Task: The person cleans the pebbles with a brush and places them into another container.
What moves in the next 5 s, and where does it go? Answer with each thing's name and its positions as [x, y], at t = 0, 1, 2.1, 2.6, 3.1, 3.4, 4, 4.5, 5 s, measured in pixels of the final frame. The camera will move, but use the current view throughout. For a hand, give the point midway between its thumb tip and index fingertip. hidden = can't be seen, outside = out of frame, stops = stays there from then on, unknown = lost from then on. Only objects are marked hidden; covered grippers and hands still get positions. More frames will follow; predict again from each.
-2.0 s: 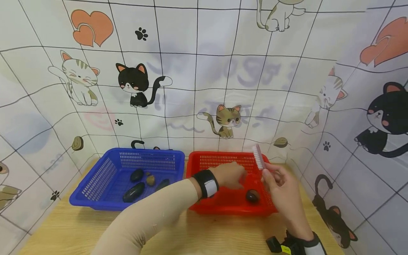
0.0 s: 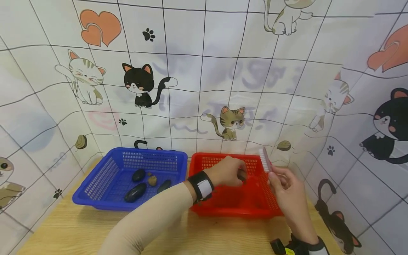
pink brush with white bristles: [268, 167] [246, 174] [230, 181] [228, 180] [225, 182] [227, 176] [223, 174] [220, 172] [217, 175]
dark round pebble: [242, 174] [220, 171] [217, 178] [216, 180] [210, 173] [212, 174] [212, 173] [210, 172] [206, 169]
left hand: [247, 180] [225, 169] [220, 173] [220, 175] [213, 168] [215, 169] [214, 170] [211, 168] [208, 166]
right hand: [272, 171] [249, 177] [233, 187] [231, 186] [228, 187] [229, 181] [226, 180] [222, 178] [220, 181]

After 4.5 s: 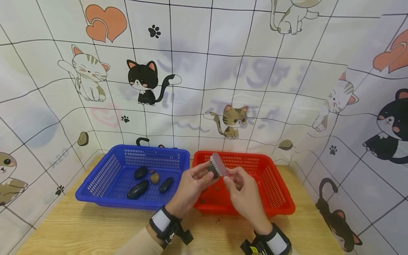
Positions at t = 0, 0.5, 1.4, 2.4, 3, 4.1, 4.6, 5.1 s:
pink brush with white bristles: [224, 171] [221, 174] [221, 168] [225, 172] [225, 167] [232, 171] [236, 172] [228, 175]
right hand: [226, 176] [225, 179] [224, 175] [227, 179] [228, 175] [234, 175] [238, 177] [231, 181]

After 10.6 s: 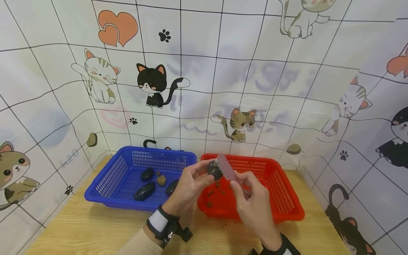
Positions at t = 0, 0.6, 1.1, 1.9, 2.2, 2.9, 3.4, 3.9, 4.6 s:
pink brush with white bristles: [230, 174] [230, 179] [234, 177] [232, 180] [228, 181] [230, 177] [228, 182] [233, 182] [229, 182]
right hand: [234, 180] [234, 185] [237, 182] [236, 185] [233, 186] [234, 184] [232, 188] stops

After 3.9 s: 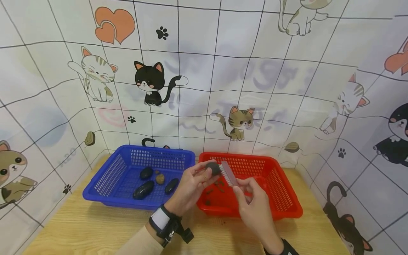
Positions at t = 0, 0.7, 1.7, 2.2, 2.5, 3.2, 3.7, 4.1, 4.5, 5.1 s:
pink brush with white bristles: [232, 180] [227, 180] [231, 180] [231, 177] [224, 183] [226, 182] [231, 177] [240, 177] [245, 177] [250, 177]
right hand: [235, 185] [232, 186] [234, 189] [234, 186] [230, 189] [231, 191] [235, 185] [243, 182] [249, 182] [254, 181]

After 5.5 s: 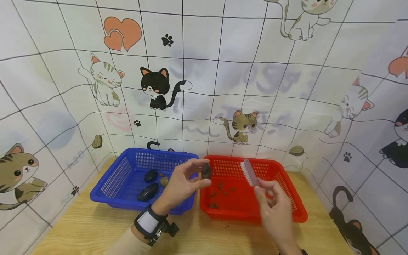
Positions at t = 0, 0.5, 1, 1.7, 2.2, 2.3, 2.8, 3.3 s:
pink brush with white bristles: [253, 180] [253, 180] [256, 180] [258, 182] stops
dark round pebble: [206, 172] [183, 167] [156, 163] [146, 176] [139, 185] [140, 185] [139, 186] hidden
left hand: [212, 171] [190, 167] [163, 166] [142, 179] [140, 182] [140, 181] [156, 165] [172, 173]
right hand: [258, 184] [258, 184] [261, 185] [264, 186] [267, 188] [268, 188] [266, 186] [263, 185]

